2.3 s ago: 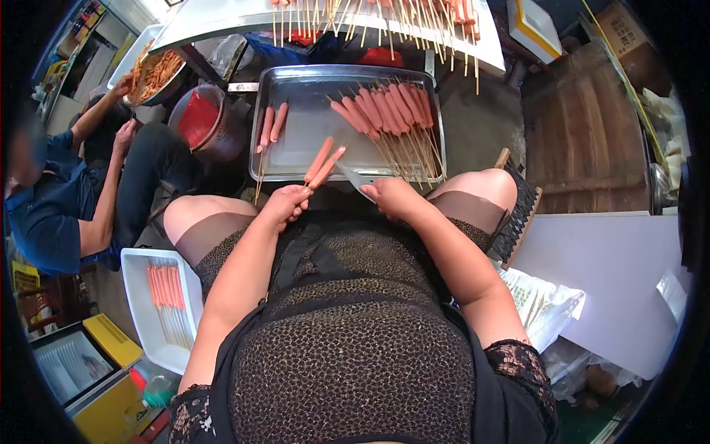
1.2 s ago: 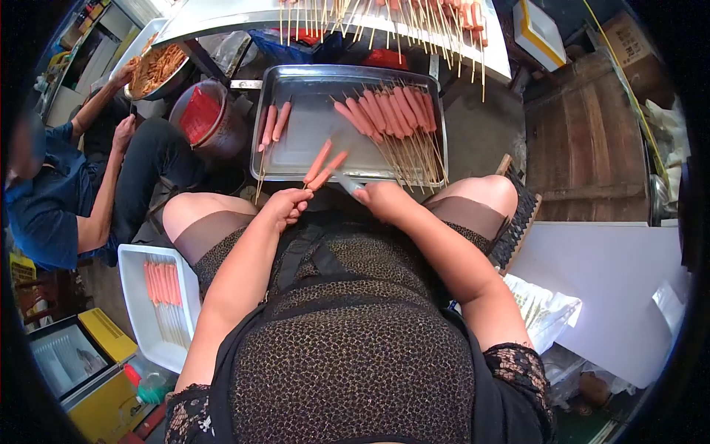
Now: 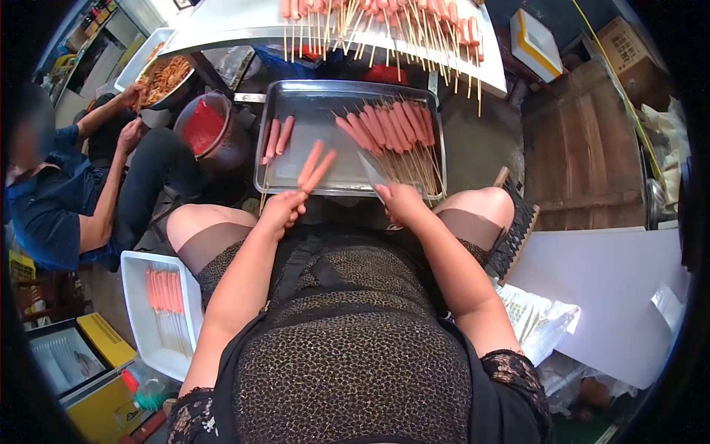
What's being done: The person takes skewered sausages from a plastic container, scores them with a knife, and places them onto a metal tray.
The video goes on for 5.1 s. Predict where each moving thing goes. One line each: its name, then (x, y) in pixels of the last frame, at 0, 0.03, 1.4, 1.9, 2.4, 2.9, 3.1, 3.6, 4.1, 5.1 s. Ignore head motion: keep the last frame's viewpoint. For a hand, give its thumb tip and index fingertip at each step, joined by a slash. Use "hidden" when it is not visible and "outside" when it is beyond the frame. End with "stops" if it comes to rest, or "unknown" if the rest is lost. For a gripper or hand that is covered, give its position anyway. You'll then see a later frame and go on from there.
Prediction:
small knife: (373, 175) (372, 179) (345, 203) (350, 202) (359, 194) (375, 179) (364, 181) (340, 206) (345, 194) (357, 192)
skewered sausage: (319, 171) (314, 164) (335, 182) (335, 188) (335, 191) (334, 187) (331, 184) (332, 183) (333, 184) (333, 191)
skewered sausage: (311, 163) (304, 154) (302, 148) stops
left hand: (303, 195)/(303, 200) (300, 189)/(301, 193) (316, 204)/(315, 205) (315, 209)/(314, 209) (315, 211)/(314, 211) (315, 209)/(315, 206) (313, 207)/(313, 206) (314, 204)/(315, 206) (315, 205)/(315, 208) (316, 208)/(315, 212)
right hand: (377, 187)/(387, 206) (377, 188)/(387, 207) (352, 212)/(365, 217) (354, 207)/(367, 215) (362, 199)/(372, 207) (378, 185)/(387, 206) (370, 192)/(381, 210) (347, 215)/(360, 219) (349, 207)/(363, 214) (362, 200)/(373, 206)

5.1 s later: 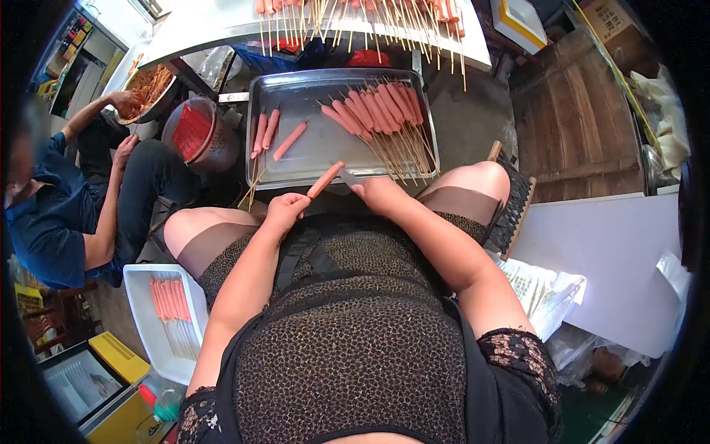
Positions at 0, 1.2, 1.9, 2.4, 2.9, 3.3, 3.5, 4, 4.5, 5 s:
small knife: (349, 179) (340, 181) (353, 175) (365, 156) (356, 154) (359, 155) (361, 153) (355, 160) stops
skewered sausage: (325, 180) (324, 173) (327, 179) (276, 124) (278, 131) (275, 117) (235, 128) (141, 342) (163, 341) (171, 340)
skewered sausage: (291, 141) (291, 141) (291, 141) (291, 141) (289, 141) (282, 120) (252, 125) (153, 349) (171, 346) (176, 343)
pair of skewered sausages: (266, 131) (266, 131) (266, 131) (266, 131) (266, 128) (271, 117) (238, 118) (138, 330) (156, 327) (163, 331)
left hand: (310, 199)/(309, 203) (309, 197)/(309, 200) (312, 199)/(312, 203) (271, 151)/(275, 139) (263, 162)/(260, 157) (256, 162)/(254, 163) (225, 190)/(227, 190) (142, 310)/(141, 302) (153, 309)/(153, 307) (156, 324)/(163, 320)
right hand: (354, 186)/(367, 191) (344, 193)/(358, 196) (358, 182)/(369, 186) (373, 170)/(384, 185) (367, 170)/(378, 183) (368, 170)/(377, 184) (371, 170)/(380, 184) (368, 172)/(377, 183) (372, 171)/(384, 182) (375, 173)/(386, 180)

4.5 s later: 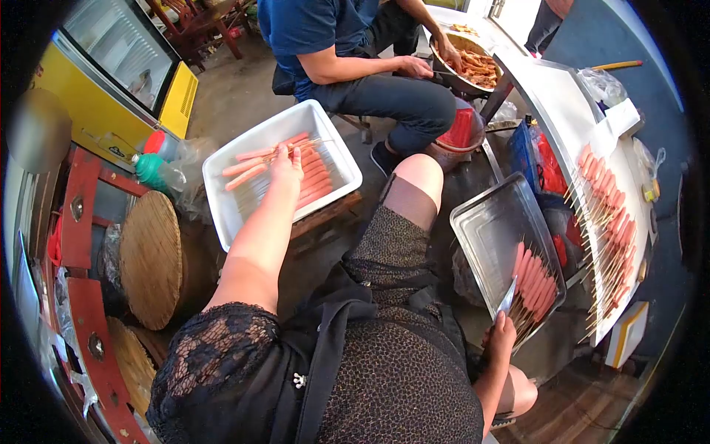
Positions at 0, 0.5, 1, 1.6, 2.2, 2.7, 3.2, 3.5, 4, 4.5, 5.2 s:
small knife: (507, 299) (498, 296) (499, 297) (494, 295) (490, 295) (487, 295) (489, 298) (484, 296) (506, 300) (547, 325) (554, 329)
skewered sausage: (248, 165) (251, 172) (263, 169) (262, 172) (257, 172) (262, 170) (253, 169) (253, 169) (254, 170) hidden hidden
skewered sausage: (246, 176) (251, 180) (264, 176) (262, 177) (258, 179) (258, 179) (258, 179) (258, 179) (258, 179) hidden hidden
pair of skewered sausages: (260, 153) (256, 161) (261, 157) (261, 160) (257, 165) (257, 160) (250, 164) stops
left hand: (280, 145)/(281, 145) (263, 152)/(269, 157) (261, 157)/(257, 154) (263, 153)/(259, 150) (250, 149)/(241, 152) (262, 168)/(262, 161) (274, 176)/(267, 155) (273, 176)/(264, 154) (272, 174)/(266, 156) (451, 182)/(463, 162) (517, 308)/(511, 283)
right hand: (502, 313)/(495, 324) (495, 312)/(491, 323) (495, 313)/(488, 325) (492, 311)/(486, 325) (489, 309)/(484, 323) (486, 311)/(482, 324) (487, 314)/(481, 325) (482, 312)/(480, 323) (500, 318)/(494, 327) (537, 333)/(524, 337) (543, 337)/(531, 339)

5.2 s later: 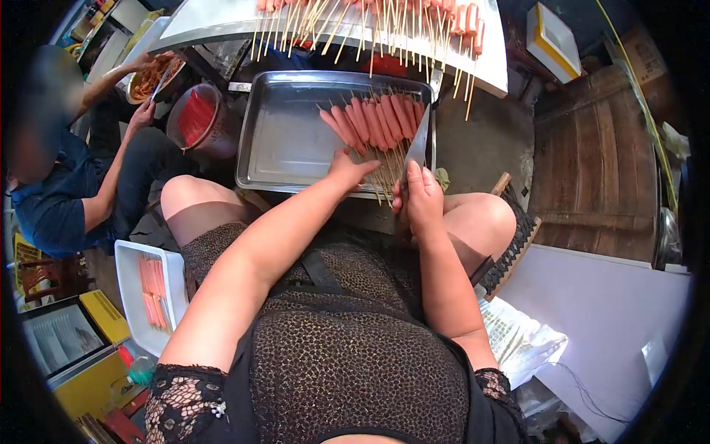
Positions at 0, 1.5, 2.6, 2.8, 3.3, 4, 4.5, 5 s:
small knife: (418, 142) (314, 205) (311, 209) (315, 204) (321, 203) (340, 190) (345, 179) (315, 201)
pair of skewered sausages: (338, 125) (307, 173) (304, 172) (304, 174) (304, 183) (306, 185) (307, 180) (304, 174)
left hand: (375, 164)/(348, 151) (287, 199)/(286, 205) (288, 196)/(284, 202) (287, 197)/(282, 205) (287, 203)/(283, 211) (287, 207)/(282, 214) (288, 205)/(287, 206) (286, 199)/(284, 203)
right hand: (413, 164)/(405, 180) (323, 217)/(341, 222) (319, 219)/(335, 224) (322, 216)/(338, 222) (328, 210)/(342, 216) (346, 198)/(357, 203) (348, 192)/(359, 202) (322, 214)/(339, 219)

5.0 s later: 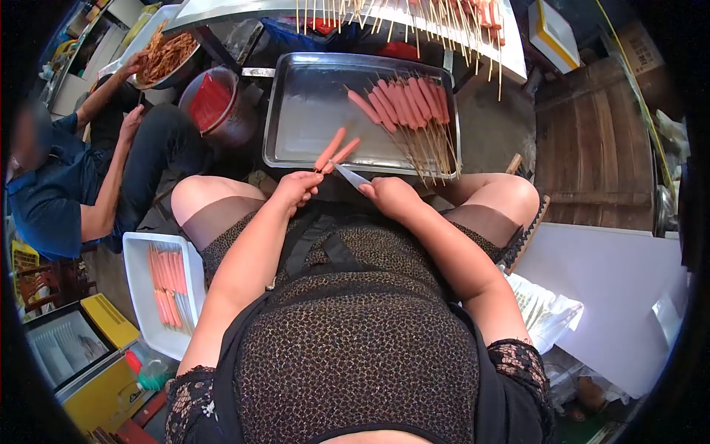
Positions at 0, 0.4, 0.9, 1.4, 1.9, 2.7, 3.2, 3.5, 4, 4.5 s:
small knife: (353, 178) (355, 171) (364, 170) (371, 173) (378, 170) (356, 180) (354, 177) (353, 184) (362, 177) (372, 171)
right hand: (362, 189)/(375, 195) (361, 186)/(372, 193) (369, 182)/(379, 190) (375, 182)/(385, 190) (383, 177)/(392, 186) (363, 191)/(377, 197) (364, 191)/(378, 197) (362, 192)/(375, 198) (369, 184)/(381, 192) (380, 177)/(388, 186)

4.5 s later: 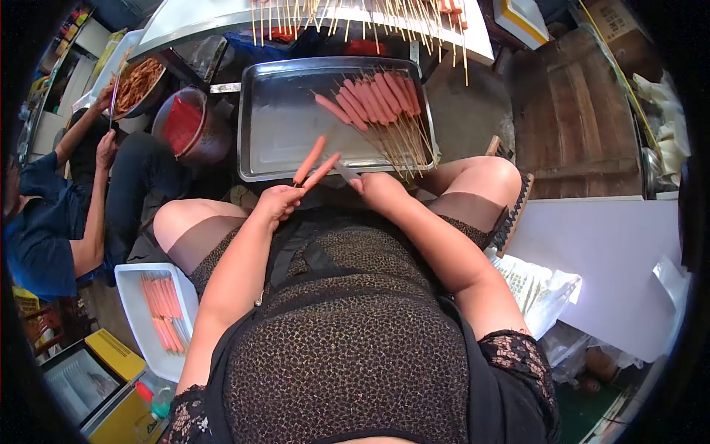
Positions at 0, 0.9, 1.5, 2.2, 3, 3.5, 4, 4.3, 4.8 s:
small knife: (347, 173) (343, 150) (325, 179) (332, 174) (350, 169) (355, 165) (336, 174) (323, 183) (326, 183)
pair of skewered sausages: (316, 165) (301, 158) (304, 158) (305, 160) (310, 166) (309, 165) (304, 158) stops
left hand: (304, 191)/(297, 195) (290, 182)/(290, 183) (296, 185)/(295, 186) (295, 187)/(293, 186) (299, 193)/(297, 192) (298, 192)/(297, 191) (294, 186)/(292, 185) stops
right hand: (355, 178)/(365, 185) (355, 168)/(363, 178) (335, 191)/(350, 196) (335, 189)/(349, 195) (349, 183)/(361, 188) (356, 173)/(368, 183) (344, 184)/(359, 194) (334, 193)/(349, 198) (334, 192)/(350, 197)

